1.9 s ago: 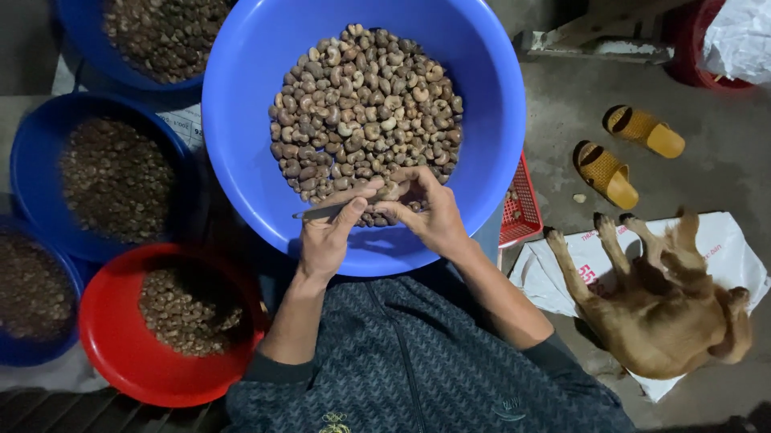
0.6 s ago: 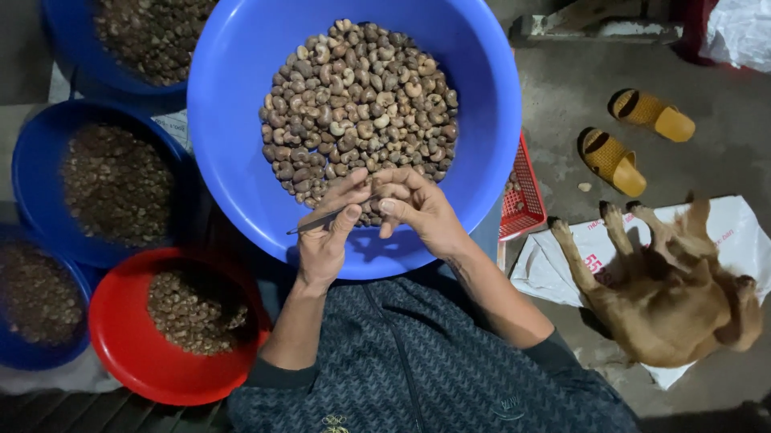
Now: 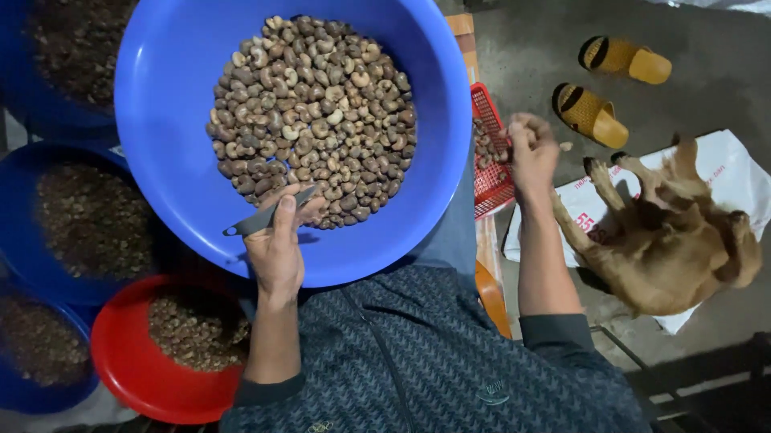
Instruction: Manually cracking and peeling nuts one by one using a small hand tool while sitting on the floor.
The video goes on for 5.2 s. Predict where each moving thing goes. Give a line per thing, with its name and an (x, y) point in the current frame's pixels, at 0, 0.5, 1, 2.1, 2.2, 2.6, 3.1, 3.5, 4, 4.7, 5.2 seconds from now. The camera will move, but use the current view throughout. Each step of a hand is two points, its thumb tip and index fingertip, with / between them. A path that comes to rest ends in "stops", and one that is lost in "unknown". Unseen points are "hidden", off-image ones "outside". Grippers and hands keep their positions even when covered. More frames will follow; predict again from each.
small grey peeling knife: (267, 215) (268, 216) (276, 217) (267, 220) (268, 220) (265, 225) (264, 228) (261, 238) (266, 240) (273, 239) (274, 238)
cashew nut: hidden hidden hidden (321, 186) (322, 189) (316, 195) (316, 198) (319, 196) (324, 196) stops
left hand: (287, 201)/(296, 188) (292, 204)/(297, 189) (293, 206)/(307, 193) (280, 205)/(291, 191) (281, 205)/(292, 192) (282, 207)/(293, 191) (284, 213)/(296, 197) (290, 218)/(302, 203) (287, 220)/(301, 203) (298, 220)/(312, 206) (297, 219)/(311, 203)
right hand: (516, 124)/(517, 118) (473, 91)/(480, 66) (334, 122)/(321, 109) (328, 187)/(323, 170) (326, 193)/(323, 174) (319, 199)/(318, 180) (320, 208)/(324, 188) (325, 210)/(329, 190) (326, 211)/(333, 190) (327, 209)/(329, 188) (329, 211)/(333, 194)

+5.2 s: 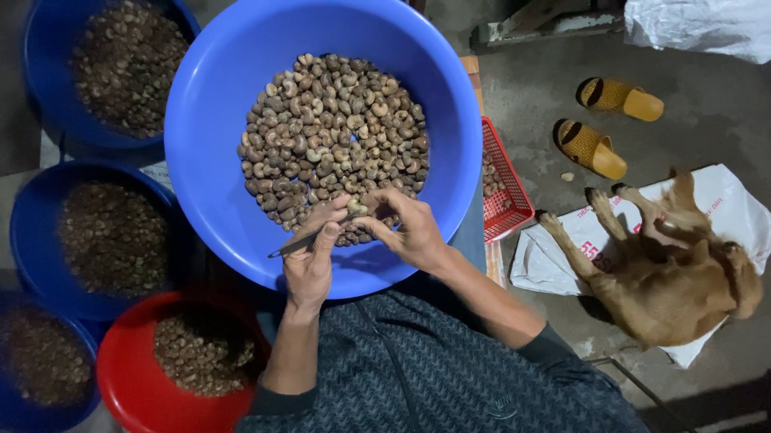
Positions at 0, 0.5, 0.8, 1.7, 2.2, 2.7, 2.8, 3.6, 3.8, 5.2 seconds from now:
small grey peeling knife: (305, 242) (311, 236) (307, 239) (310, 222) (298, 225) (301, 228) (300, 229) (303, 236) stops
left hand: (327, 224)/(340, 211) (336, 224)/(348, 211) (335, 221)/(348, 208) (331, 208)/(341, 199) (319, 211)/(332, 200) (315, 213)/(330, 204) (313, 214)/(329, 203) (324, 215)/(337, 200) stops
right hand: (359, 217)/(364, 201) (365, 216)/(362, 213) (371, 216)/(363, 212) (548, 165)/(523, 172) (400, 130)/(405, 123) (396, 152)/(394, 143) (381, 165)/(383, 155) (354, 211)/(352, 185) (356, 214)/(356, 188) (347, 224)/(354, 194)

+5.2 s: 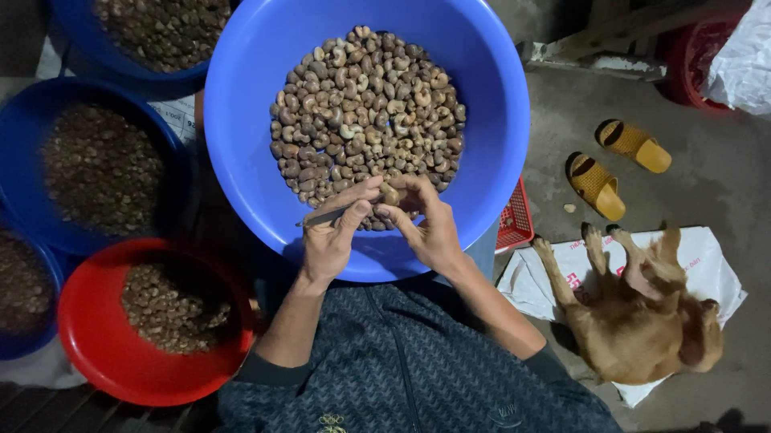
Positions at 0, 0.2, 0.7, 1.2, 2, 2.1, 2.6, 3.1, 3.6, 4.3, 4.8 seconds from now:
cashew nut: hidden hidden hidden hidden hidden hidden hidden (396, 163) (389, 195) stops
left hand: (359, 202)/(373, 190) (358, 200)/(371, 190) (352, 199)/(367, 190) (353, 203)/(371, 195) (348, 194)/(364, 186) (349, 194)/(363, 186) (350, 200)/(366, 190) (342, 194)/(358, 183) (357, 198)/(374, 187) (360, 208)/(376, 199) (359, 210)/(374, 198)
right hand: (378, 210)/(392, 181) (379, 207)/(392, 181) (382, 207)/(383, 194) (404, 196)/(391, 193) (533, 183)/(540, 185) (551, 171)/(558, 168) (407, 122)/(410, 112) (393, 166)/(398, 153) (385, 208)/(388, 184) (385, 209)/(391, 193) (382, 209)/(390, 198)

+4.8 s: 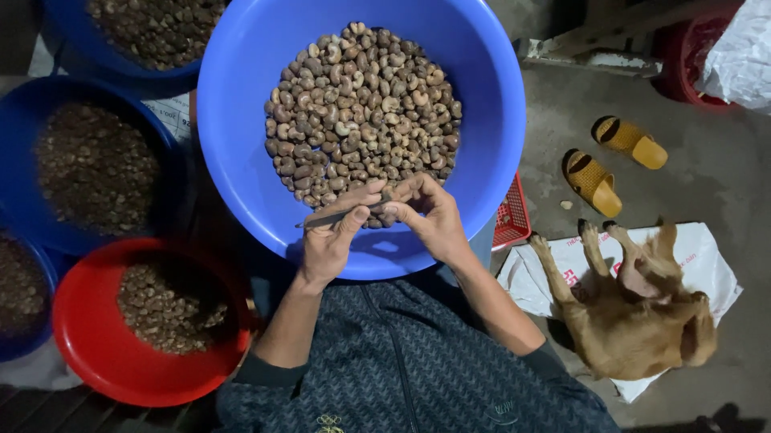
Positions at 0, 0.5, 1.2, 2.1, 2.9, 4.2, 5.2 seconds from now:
left hand: (362, 208)/(377, 195) (360, 206)/(377, 192) (355, 197)/(370, 186) (343, 197)/(361, 188) (358, 201)/(370, 190) (355, 207)/(369, 197) (355, 198)/(367, 189)
right hand: (385, 208)/(393, 196) (402, 192)/(383, 207) (541, 185)/(542, 192) (409, 149)/(410, 132) (372, 208)/(368, 185) (374, 215)/(393, 201) (530, 179)/(550, 173)

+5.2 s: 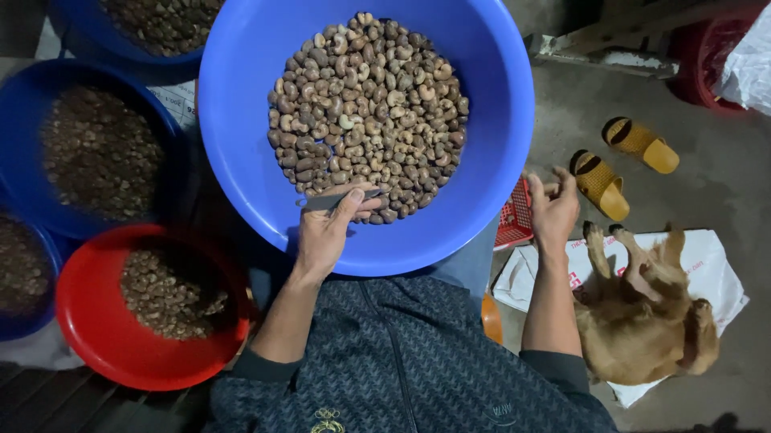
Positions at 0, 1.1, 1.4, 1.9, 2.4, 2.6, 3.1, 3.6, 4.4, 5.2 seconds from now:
cashew nut: hidden hidden (385, 185) (390, 192) (389, 189) (389, 191) (387, 195) (387, 197) (388, 193) (485, 167)
left hand: (356, 193)/(369, 184) (338, 189)/(356, 178) (359, 194)/(372, 180) (362, 201)/(376, 190) (361, 202)/(375, 191) (360, 202)/(374, 189) (363, 201)/(375, 189) (361, 201)/(375, 189) (360, 201)/(374, 190) (356, 198)/(370, 188)
right hand: (535, 178)/(555, 171) (386, 160)/(389, 146) (386, 193)/(389, 175) (383, 203)/(391, 180) (387, 200)/(390, 176) (384, 204)/(389, 179) (381, 205)/(391, 183) (380, 207)/(391, 185) (388, 204)/(388, 174) (474, 172)/(487, 154)

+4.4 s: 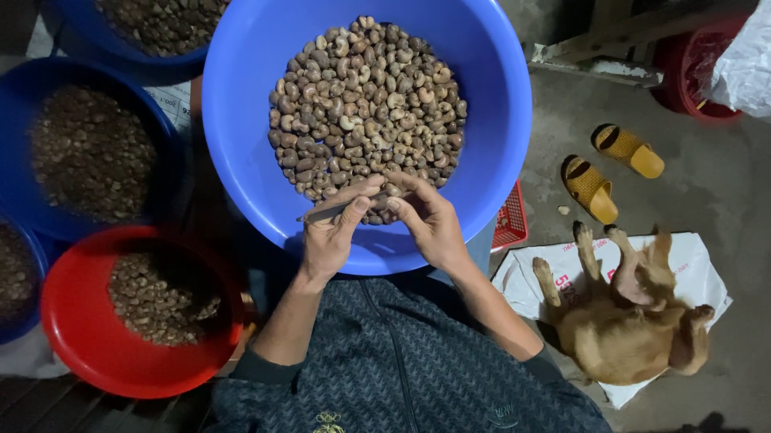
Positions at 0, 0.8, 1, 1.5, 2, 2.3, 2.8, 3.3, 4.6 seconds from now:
small grey peeling knife: (333, 212) (330, 205) (333, 203) (333, 198) (320, 203) (315, 206) (323, 204) (335, 209) (337, 218)
cashew nut: (390, 190) (486, 165) (545, 161) hidden hidden hidden hidden hidden hidden
cashew nut: hidden hidden hidden hidden hidden hidden (394, 170) (388, 194) (386, 195)
left hand: (362, 198)/(376, 187) (358, 195)/(372, 185) (359, 192)/(375, 183) (356, 189)/(371, 181) (342, 193)/(358, 182) (334, 195)/(353, 187) (343, 191)/(361, 180) (362, 199)/(376, 189) (367, 206)/(381, 198)
right hand: (391, 201)/(390, 171) (474, 171)/(488, 153) (542, 160)/(552, 152) (531, 177)/(561, 164) (439, 98)/(443, 78) (427, 112)/(432, 98) (389, 182)/(390, 174) (378, 207)/(383, 185) (386, 206)/(389, 181)

